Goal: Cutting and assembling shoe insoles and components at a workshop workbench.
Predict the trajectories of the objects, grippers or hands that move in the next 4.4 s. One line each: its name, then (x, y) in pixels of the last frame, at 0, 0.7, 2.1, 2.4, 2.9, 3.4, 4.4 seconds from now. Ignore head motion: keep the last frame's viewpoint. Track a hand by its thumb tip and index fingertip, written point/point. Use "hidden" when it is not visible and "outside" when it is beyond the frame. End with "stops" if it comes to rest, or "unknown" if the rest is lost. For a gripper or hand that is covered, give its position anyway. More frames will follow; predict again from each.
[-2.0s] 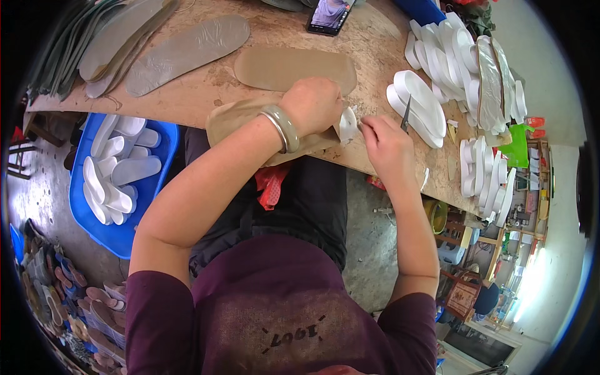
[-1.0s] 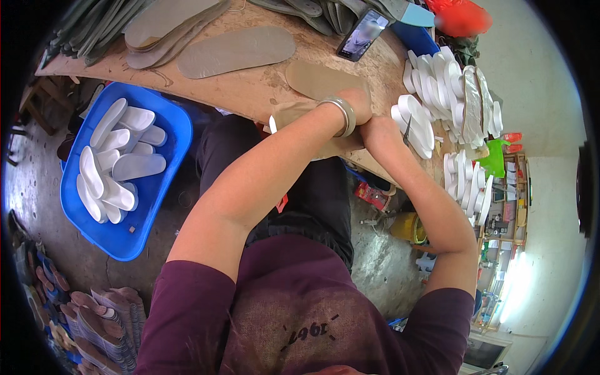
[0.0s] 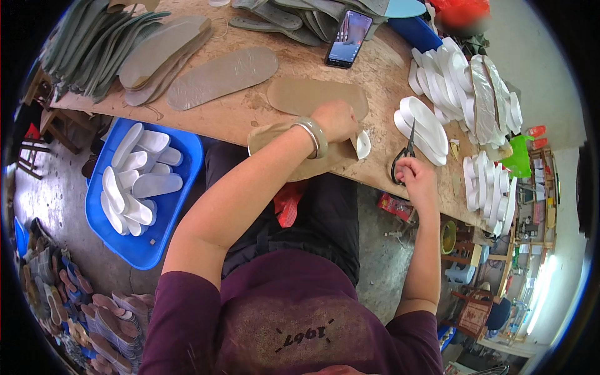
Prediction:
left hand: (353, 127)/(349, 130) (348, 132)/(342, 131) (342, 130)/(338, 132) stops
right hand: (404, 168)/(398, 167) (373, 152)/(371, 146) (364, 130)/(358, 120) (359, 136)/(358, 124) (371, 131)/(365, 123) (355, 155)/(365, 135) (353, 140)/(359, 122)

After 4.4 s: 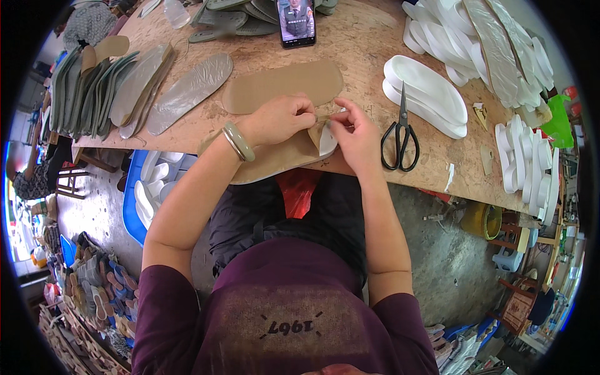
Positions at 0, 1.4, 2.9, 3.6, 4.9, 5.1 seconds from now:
tan insole cover on white sole: (270, 157) (277, 167) (301, 189) (297, 191) stops
left hand: (310, 121)/(307, 122) (312, 125)/(311, 122) (293, 131)/(293, 121) (303, 132)/(304, 120) (294, 134)/(293, 122) (294, 130)/(293, 120)
right hand: (331, 123)/(337, 102) (333, 124)/(331, 113) (314, 124)/(310, 106) (322, 128)/(315, 112) stops

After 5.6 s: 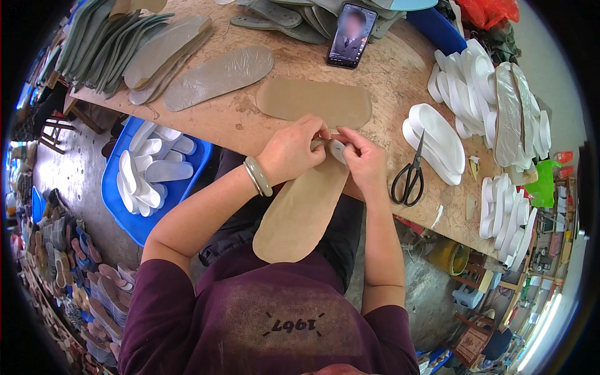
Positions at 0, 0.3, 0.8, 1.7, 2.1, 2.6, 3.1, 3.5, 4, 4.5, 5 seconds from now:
right hand: (342, 144)/(340, 128) (339, 145)/(337, 128) (346, 146)/(343, 130) (325, 153)/(328, 147) (328, 171)/(329, 165) (328, 166)/(348, 143) (339, 155)/(347, 145) (345, 149)/(348, 148) (343, 143)/(352, 138) (334, 150)/(341, 133) (331, 144)/(331, 140)

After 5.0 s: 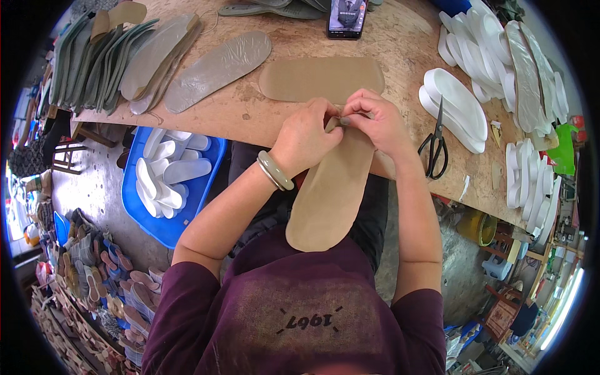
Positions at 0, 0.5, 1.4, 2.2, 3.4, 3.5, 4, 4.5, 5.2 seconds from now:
tan insole cover on white sole: (333, 185) (330, 183) (331, 185) (333, 187) (328, 184) (326, 187) (325, 186) (327, 189) (365, 172)
left hand: (336, 130)/(329, 115) (339, 130)/(331, 118) (342, 121)/(334, 115) (349, 125)/(342, 115) (342, 111)/(336, 113) (344, 115)/(338, 117) (344, 120)/(338, 120) (344, 130)/(343, 120) (328, 126)/(320, 110)
right hand: (346, 121)/(345, 117) (349, 115)/(348, 114) (359, 125)/(362, 119) (362, 125)/(359, 120) (354, 122)/(357, 100) (348, 122)/(351, 99) (371, 118)/(373, 100) (354, 136)/(357, 105) (363, 141)/(365, 108)

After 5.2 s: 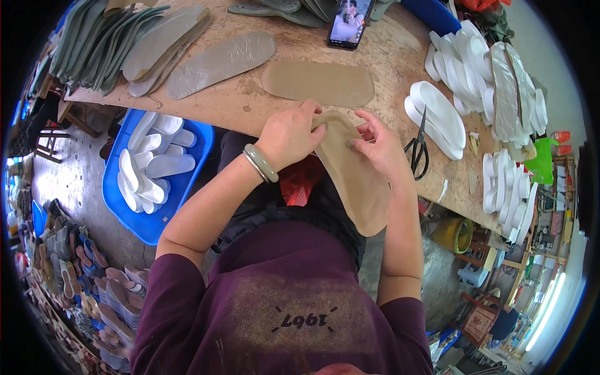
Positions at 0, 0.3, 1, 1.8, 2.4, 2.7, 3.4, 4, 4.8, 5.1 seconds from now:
tan insole cover on white sole: (352, 172) (352, 177) (347, 173) (345, 170) (348, 168) (344, 169) (346, 164) (346, 159) (353, 151) (352, 152)
black scissors: (419, 144) (419, 144) (419, 144) (419, 144) (419, 144) (419, 144) (419, 144) (419, 144) (453, 172) (433, 158)
left hand: (321, 128)/(314, 113) (329, 128)/(324, 118) (330, 120)/(324, 119) (329, 117)/(324, 114) (323, 115)/(315, 114) (322, 115)/(314, 113) (317, 114)/(309, 114) (313, 111)/(309, 107) (364, 184)/(381, 173) (365, 184)/(380, 172)
right hand: (351, 144)/(355, 115) (341, 137)/(342, 125) (336, 130)/(339, 125) (354, 156)/(362, 155) (365, 159)/(368, 156) (360, 156)/(361, 155) (374, 168)/(377, 166) (390, 168)/(390, 163) (459, 191)/(461, 162) (422, 173)/(433, 153)

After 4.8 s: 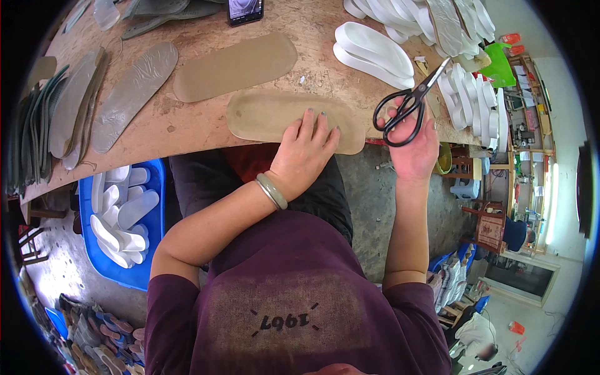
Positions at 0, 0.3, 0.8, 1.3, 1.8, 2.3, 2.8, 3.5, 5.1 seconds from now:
black scissors: (411, 104) (384, 95) (340, 100) (365, 88) (364, 87) (364, 87) (364, 87) (357, 89) (339, 124)
left hand: (321, 148)/(334, 130) (321, 147)/(333, 129) (323, 148)/(333, 128) (328, 147)/(333, 126) (338, 112)/(338, 106) (339, 110)/(337, 103) (336, 105)/(333, 100) (341, 123)/(344, 109) (332, 159)/(343, 141)
right hand: (424, 121)/(415, 89) (378, 113)/(382, 89) (352, 113)/(351, 91) (364, 99)/(369, 81) (346, 116)/(345, 112) (348, 118)/(349, 113) (347, 113)/(346, 107) (360, 98)/(365, 83) (339, 122)/(331, 107)

